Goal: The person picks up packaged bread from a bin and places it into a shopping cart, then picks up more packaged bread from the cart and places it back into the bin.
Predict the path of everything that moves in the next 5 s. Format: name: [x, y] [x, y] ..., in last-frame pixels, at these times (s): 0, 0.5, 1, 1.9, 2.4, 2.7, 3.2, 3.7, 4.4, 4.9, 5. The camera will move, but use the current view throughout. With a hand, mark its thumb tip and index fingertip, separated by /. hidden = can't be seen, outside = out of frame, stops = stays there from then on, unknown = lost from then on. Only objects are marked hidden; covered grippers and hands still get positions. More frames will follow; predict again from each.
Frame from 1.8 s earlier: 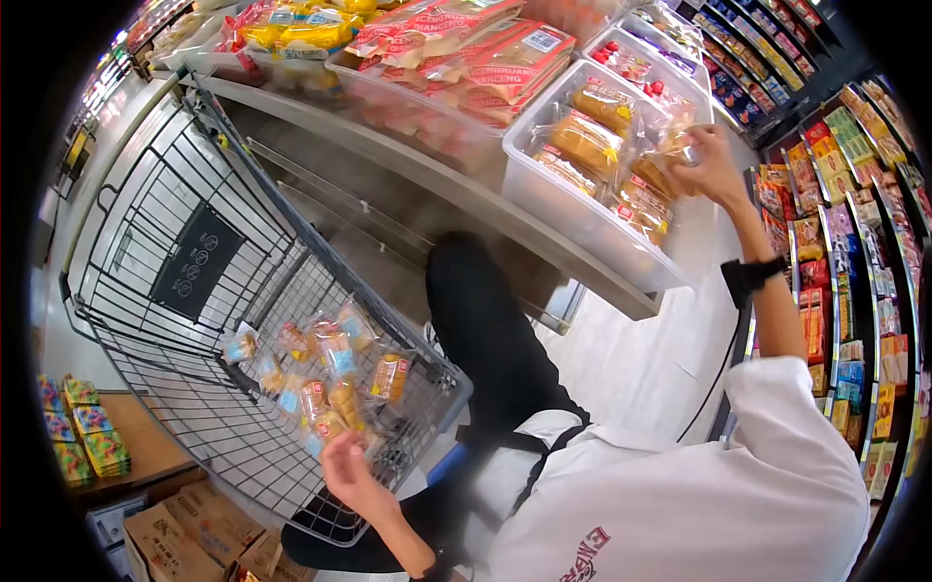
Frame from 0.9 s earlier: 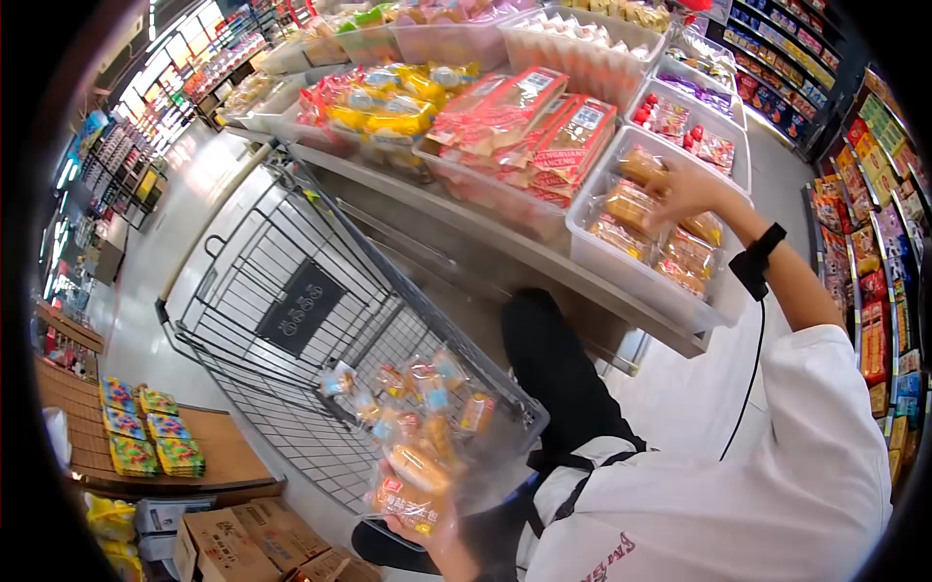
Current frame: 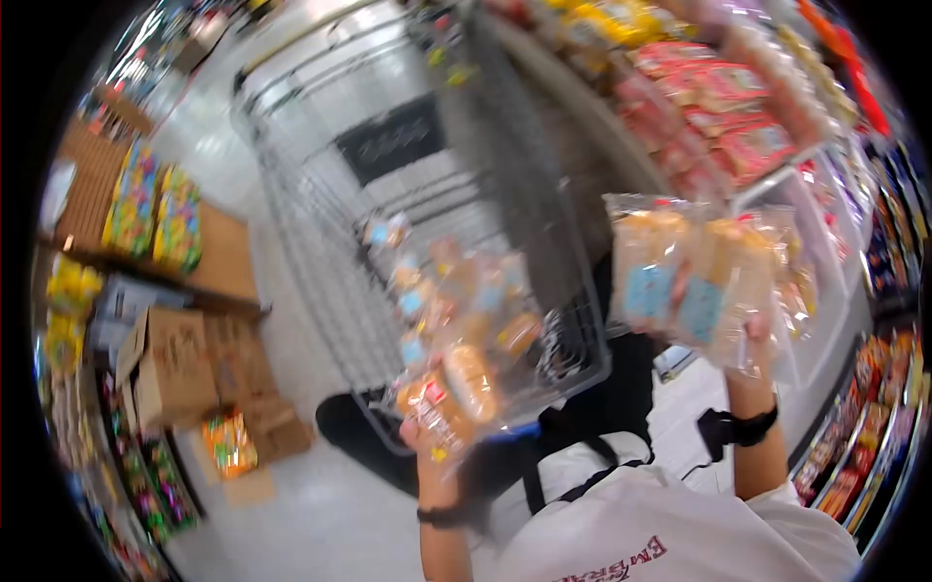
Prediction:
clear-wrapped bread bun: [433, 412] [443, 422] [452, 422] [452, 421] [407, 439] [413, 434] [412, 425] [410, 425] [399, 427] [407, 429] [407, 431]
clear-wrapped bread bun: [472, 381] [476, 398] [484, 394] [479, 394] [439, 408] [449, 405] [447, 396] [443, 396] [430, 395] [439, 398] [439, 399]
clear-wrapped bread bun: [650, 268] [474, 352] [460, 348] [449, 360] [442, 362] [454, 353] [454, 347] [451, 345] [443, 343] [449, 346] [451, 347]
clear-wrapped bread bun: [724, 287] [548, 333] [540, 313] [541, 299] [540, 292] [530, 299] [525, 336] [526, 320] [538, 308] [529, 315] [534, 306]
left hand: [402, 418]/[435, 354] [416, 422]/[451, 383] [432, 427]/[463, 382] [441, 420]/[461, 361] [386, 442]/[416, 370] [376, 439]/[403, 370] [369, 420]/[402, 359] [372, 431]/[397, 363] [367, 428]/[389, 362] [378, 387]/[424, 363] [373, 394]/[419, 360]
right hand: [756, 327]/[686, 244] [561, 357]/[526, 329] [550, 332]/[507, 321] [547, 322]/[503, 310] [547, 292]/[505, 286] [554, 276]/[500, 287] [538, 280]/[492, 312] [532, 290]/[494, 299] [556, 271]/[519, 269] [541, 284]/[516, 272] [544, 283]/[522, 269]

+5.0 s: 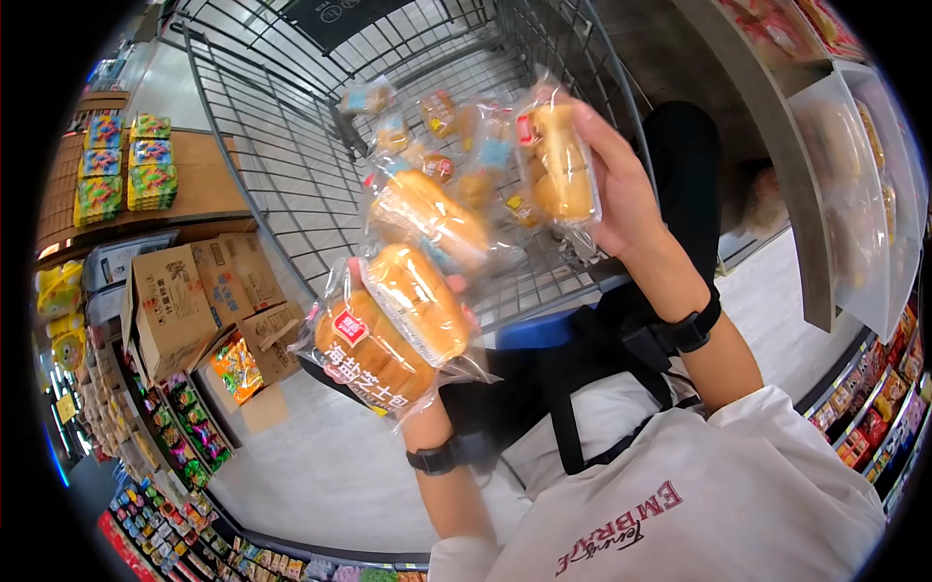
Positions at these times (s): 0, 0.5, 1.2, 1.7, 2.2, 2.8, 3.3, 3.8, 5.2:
clear-wrapped bread bun: [373, 354] [382, 356] [363, 335] [385, 328] [384, 332] [385, 332] [409, 357] [504, 373] [487, 333]
clear-wrapped bread bun: [418, 301] [455, 301] [428, 281] [458, 268] [459, 272] [456, 266] [463, 236] [515, 244] [538, 157]
clear-wrapped bread bun: [431, 218] [462, 213] [499, 145] [481, 155] [481, 155] [481, 155] [481, 155] hidden hidden
clear-wrapped bread bun: [561, 160] [495, 86] stops
left hand: [327, 302]/[378, 245] [332, 366]/[382, 259] [321, 354]/[348, 239] [353, 342]/[386, 235] [349, 351]/[381, 239] [359, 349]/[379, 237] [388, 414]/[404, 269] [511, 363]/[550, 337] [503, 351]/[508, 278]
right hand: [577, 110]/[539, 95] [488, 266]/[468, 171] [551, 164]/[549, 85] [486, 319]/[438, 213] [491, 331]/[435, 220] [494, 330]/[441, 216] [510, 203]/[489, 177] [560, 124]/[524, 144] [637, 110]/[578, 113]

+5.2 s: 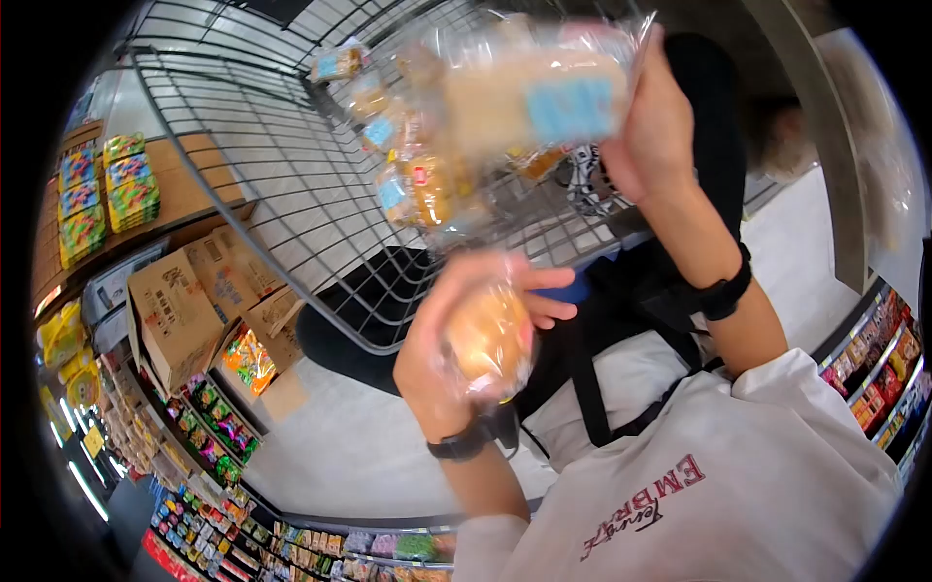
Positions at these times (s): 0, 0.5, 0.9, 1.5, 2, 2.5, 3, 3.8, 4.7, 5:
clear-wrapped bread bun: [488, 335] [427, 277] [419, 207] [475, 163] [779, 102] [779, 102] [779, 102] hidden hidden hidden
clear-wrapped bread bun: [534, 99] [515, 79] [515, 79] [515, 79] [515, 79] [515, 79] [515, 79] hidden hidden hidden
clear-wrapped bread bun: hidden hidden hidden hidden hidden [911, 189] hidden [537, 226] [548, 228] [531, 228]
clear-wrapped bread bun: hidden hidden hidden hidden hidden hidden hidden [622, 121] [644, 131] [613, 129]
left hand: [513, 341]/[513, 244] [379, 248]/[421, 187] [364, 203]/[343, 155] [445, 178]/[324, 102] [546, 233]/[526, 173] [554, 239]/[561, 209] [633, 290]/[620, 217] [419, 242]/[500, 89] [453, 203]/[512, 78] [441, 194]/[516, 86]
right hand: [652, 34]/[579, 41] [501, 300]/[436, 195] [503, 212]/[453, 121] [580, 108]/[457, 110] unknown

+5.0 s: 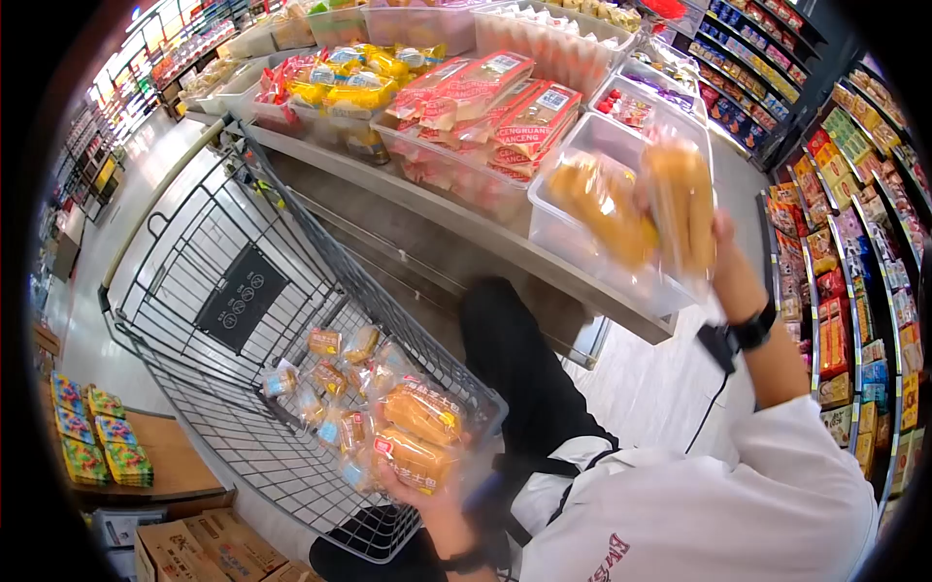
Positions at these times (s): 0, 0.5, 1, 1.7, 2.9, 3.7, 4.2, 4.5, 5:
clear-wrapped bread bun: [412, 460] [369, 518] [375, 511] [375, 519] [372, 519] [385, 497] [403, 446] [408, 440] [408, 440]
clear-wrapped bread bun: [421, 412] [361, 481] [369, 477] [372, 481] [368, 483] [406, 421] [428, 426] [437, 418] [437, 417]
pair of wrapped bread buns: [641, 208] [393, 424] [412, 440] [390, 438] [387, 422] [387, 422] hidden hidden hidden
left hand: [375, 459]/[387, 403] [347, 531]/[332, 465] [358, 522]/[330, 472] [345, 529]/[334, 477] [334, 534]/[330, 468] [357, 500]/[356, 453] [367, 449]/[377, 418] [371, 445]/[382, 412] [367, 444]/[381, 409]
right hand: [714, 219]/[639, 173] [440, 468]/[386, 412] [417, 461]/[397, 417] [422, 465]/[393, 396] [407, 485]/[381, 437] [424, 416]/[404, 395] [440, 395]/[409, 407] [449, 385]/[418, 400] [451, 380]/[417, 399]

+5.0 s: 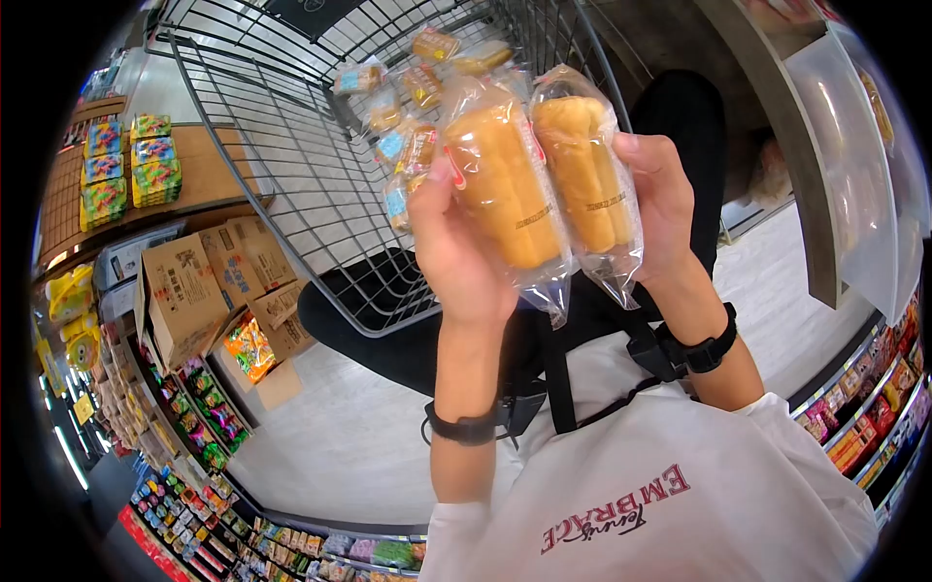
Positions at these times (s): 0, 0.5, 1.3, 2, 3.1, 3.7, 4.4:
pair of wrapped bread buns: hidden hidden [879, 194] hidden hidden [470, 171] [493, 190]
clear-wrapped bread bun: hidden hidden hidden [871, 128] hidden [403, 205] [398, 233]
left hand: [419, 162]/[478, 115] [425, 142]/[382, 134] unknown
right hand: [633, 130]/[552, 128] [624, 140]/[601, 129] [876, 232]/[869, 189] unknown

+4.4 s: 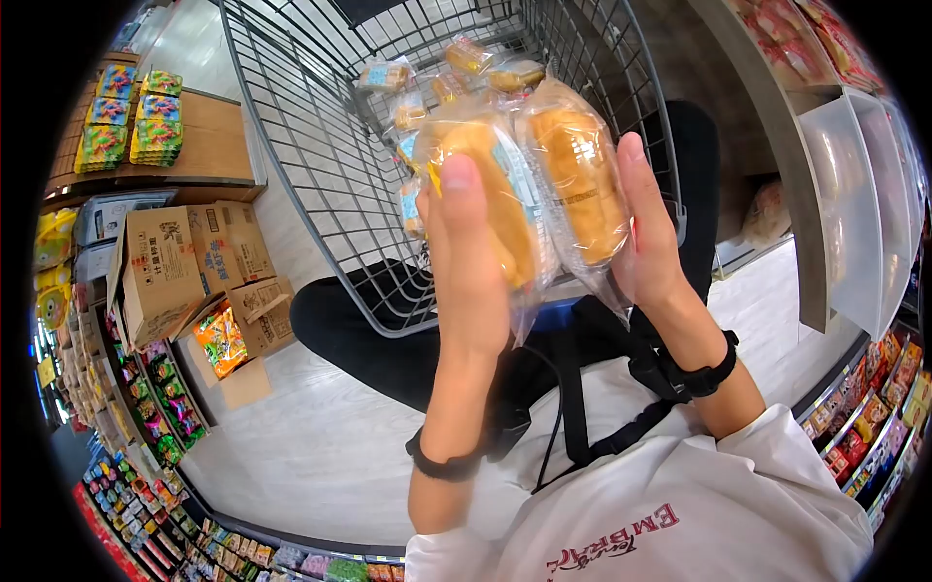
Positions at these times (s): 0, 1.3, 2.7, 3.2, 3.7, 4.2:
pair of wrapped bread buns: [581, 182] [602, 116] hidden hidden hidden hidden
clear-wrapped bread bun: [492, 201] [459, 175] [544, 181] [606, 156] [577, 150] [551, 191]
clear-wrapped bread bun: hidden hidden [462, 146] [502, 154] [506, 168] [552, 111]
left hand: [435, 154]/[491, 123] [380, 152]/[442, 114] [461, 184]/[475, 119] [515, 187]/[443, 104] [607, 211]/[417, 136] [542, 187]/[470, 119]
right hand: [628, 130]/[537, 123] [610, 138]/[626, 106] [528, 266]/[538, 134] [617, 175]/[604, 109] [611, 180]/[601, 103] [564, 234]/[585, 125]

